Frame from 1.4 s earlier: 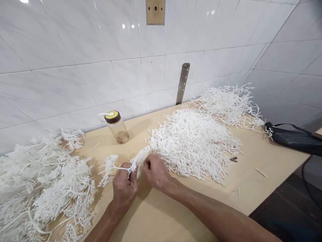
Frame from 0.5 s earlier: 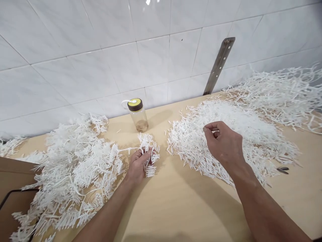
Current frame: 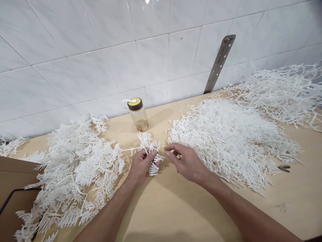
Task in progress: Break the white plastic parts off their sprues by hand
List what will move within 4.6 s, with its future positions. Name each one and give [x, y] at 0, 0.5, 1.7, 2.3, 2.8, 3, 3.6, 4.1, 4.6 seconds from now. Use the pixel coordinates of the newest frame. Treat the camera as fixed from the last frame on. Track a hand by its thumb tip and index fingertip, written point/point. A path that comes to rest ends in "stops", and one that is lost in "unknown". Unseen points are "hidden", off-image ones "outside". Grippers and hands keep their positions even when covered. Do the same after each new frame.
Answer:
right hand: [169, 151]/[166, 150] [163, 157]/[160, 159] [163, 158]/[162, 162] [208, 128]/[211, 130] [163, 155]/[160, 156] [164, 156]/[161, 159] [163, 159]/[161, 164] [164, 154]/[164, 159] [164, 155]/[161, 156]

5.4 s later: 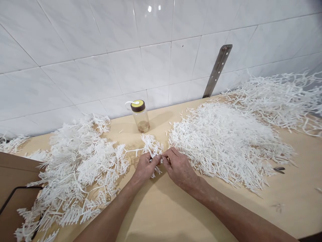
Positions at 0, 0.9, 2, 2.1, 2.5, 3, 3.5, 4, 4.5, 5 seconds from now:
right hand: [165, 157]/[163, 160] [195, 138]/[192, 135] [165, 157]/[163, 159] [165, 157]/[164, 160] [164, 158]/[164, 162] [165, 159]/[162, 162] [165, 162]/[164, 166] [178, 147]/[178, 148] [164, 160]/[160, 157] [164, 159]/[163, 163]

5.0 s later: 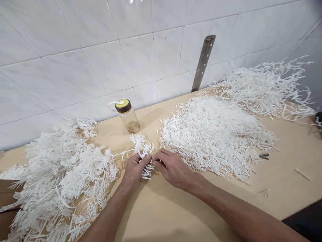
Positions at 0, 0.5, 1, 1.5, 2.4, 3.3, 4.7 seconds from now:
right hand: [156, 161]/[154, 165] [148, 181]/[149, 187] [191, 128]/[190, 125] [157, 156]/[156, 158] [157, 153]/[160, 158] [157, 163]/[158, 165] [159, 156]/[153, 158]

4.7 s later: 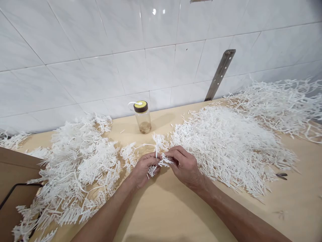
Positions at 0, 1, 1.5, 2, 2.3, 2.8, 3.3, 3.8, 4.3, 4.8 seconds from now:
left hand: [164, 160]/[162, 162] [163, 160]/[157, 164] [164, 158]/[161, 162] [165, 160]/[162, 164] [168, 161]/[165, 167] [171, 162]/[165, 171] [171, 163]/[165, 170] [171, 164]/[163, 169] [170, 164]/[163, 169] [168, 161]/[164, 167]
right hand: [170, 156]/[165, 157] [171, 157]/[165, 157] [170, 156]/[165, 158] [171, 153]/[168, 150] [167, 158]/[166, 163] [169, 160]/[167, 165] [170, 162]/[168, 164] [170, 162]/[166, 163] [170, 164]/[168, 165] [188, 147]/[187, 148]

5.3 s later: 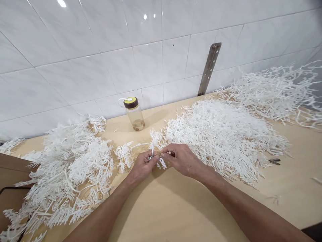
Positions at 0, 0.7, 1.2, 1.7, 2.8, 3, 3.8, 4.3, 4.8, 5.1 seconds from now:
white branching plastic sprue: [152, 149] [152, 149] [152, 149] [151, 148] [150, 147] [152, 148] [147, 145] stops
left hand: [162, 155]/[159, 163] [160, 154]/[156, 162] [162, 156]/[157, 164] [160, 153]/[157, 162] [157, 154]/[153, 163] [155, 155]/[152, 164] [152, 148]/[150, 158] [155, 150]/[152, 160] [155, 150]/[152, 157] [153, 149]/[152, 156]
right hand: [163, 154]/[160, 158] [163, 157]/[163, 161] [179, 140]/[178, 143] [163, 155]/[159, 158] [163, 158]/[165, 163] [164, 157]/[164, 161] [177, 138]/[176, 141] [158, 154]/[157, 156] [159, 157]/[160, 161] [158, 159]/[162, 161]

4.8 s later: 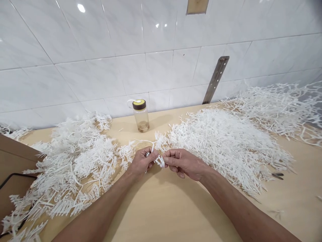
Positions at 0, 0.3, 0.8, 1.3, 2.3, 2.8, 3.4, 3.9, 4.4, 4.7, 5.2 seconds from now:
white branching plastic sprue: [152, 148] [152, 148] [152, 147] [150, 145] [150, 146] [150, 146] [150, 148] [147, 146] [148, 146] [148, 147] [145, 144]
left hand: [160, 151]/[156, 158] [158, 150]/[156, 157] [146, 143]/[156, 147] [165, 157]/[168, 157] [164, 153]/[155, 167] [164, 154]/[156, 167] [164, 153]/[154, 166] [163, 153]/[156, 161] [164, 152]/[159, 163] [164, 155]/[157, 164] [158, 153]/[154, 162]
right hand: [164, 158]/[164, 162] [163, 160]/[166, 163] [165, 152]/[167, 156] [165, 149]/[167, 155] [164, 154]/[162, 155] [164, 156]/[163, 160] [165, 157]/[165, 161] [183, 143]/[182, 145] [166, 155]/[163, 159] [166, 159]/[166, 163] [169, 154]/[170, 157]

